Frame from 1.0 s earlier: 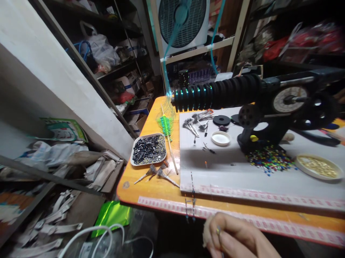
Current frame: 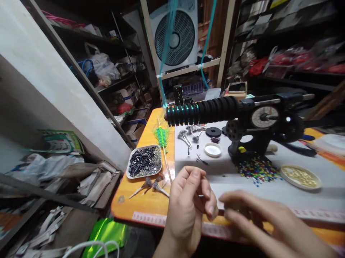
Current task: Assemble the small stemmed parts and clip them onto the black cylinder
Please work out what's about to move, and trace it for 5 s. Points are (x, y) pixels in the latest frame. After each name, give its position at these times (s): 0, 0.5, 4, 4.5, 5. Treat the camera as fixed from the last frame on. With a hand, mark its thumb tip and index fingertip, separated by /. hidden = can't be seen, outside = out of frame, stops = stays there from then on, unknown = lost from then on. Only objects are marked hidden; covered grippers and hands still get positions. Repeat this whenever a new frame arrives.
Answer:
thin line with small black stemmed parts: hidden hidden (208, 215) (207, 207) (206, 200)
right hand: (222, 215)/(217, 206) (196, 143)/(200, 160) (204, 216)/(204, 226) unknown

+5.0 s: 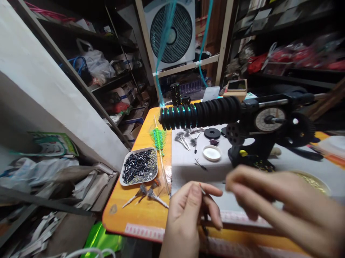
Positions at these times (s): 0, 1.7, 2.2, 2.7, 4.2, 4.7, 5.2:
thin line with small black stemmed parts: (205, 219) (200, 204) (202, 211) (206, 208) (206, 213) (194, 207) (196, 234)
right hand: (224, 178)/(219, 182) (194, 147)/(212, 175) (194, 147)/(213, 173) (193, 147)/(199, 176) (194, 148)/(196, 170) (202, 145)/(198, 144) (206, 145)/(209, 155)

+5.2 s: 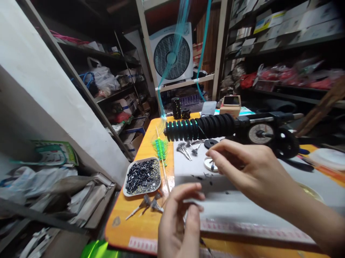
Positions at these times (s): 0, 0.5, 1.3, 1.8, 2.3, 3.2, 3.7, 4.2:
thin line with small black stemmed parts: (203, 240) (204, 241) (203, 239) (202, 241) (208, 199) (213, 249) outside (214, 249)
right hand: (208, 156)/(211, 164) (214, 171)/(213, 180) (221, 162)/(217, 167) (192, 159)/(196, 176) unknown

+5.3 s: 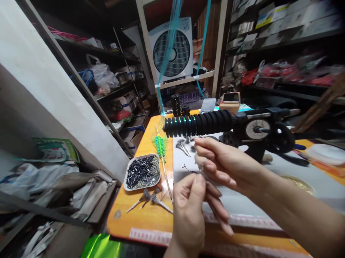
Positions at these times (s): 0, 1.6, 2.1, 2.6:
thin line with small black stemmed parts: (202, 174) (206, 221) (208, 224) (209, 207)
right hand: (193, 137)/(210, 154) (194, 140)/(209, 159) (195, 139)/(211, 158) (195, 141)/(193, 158)

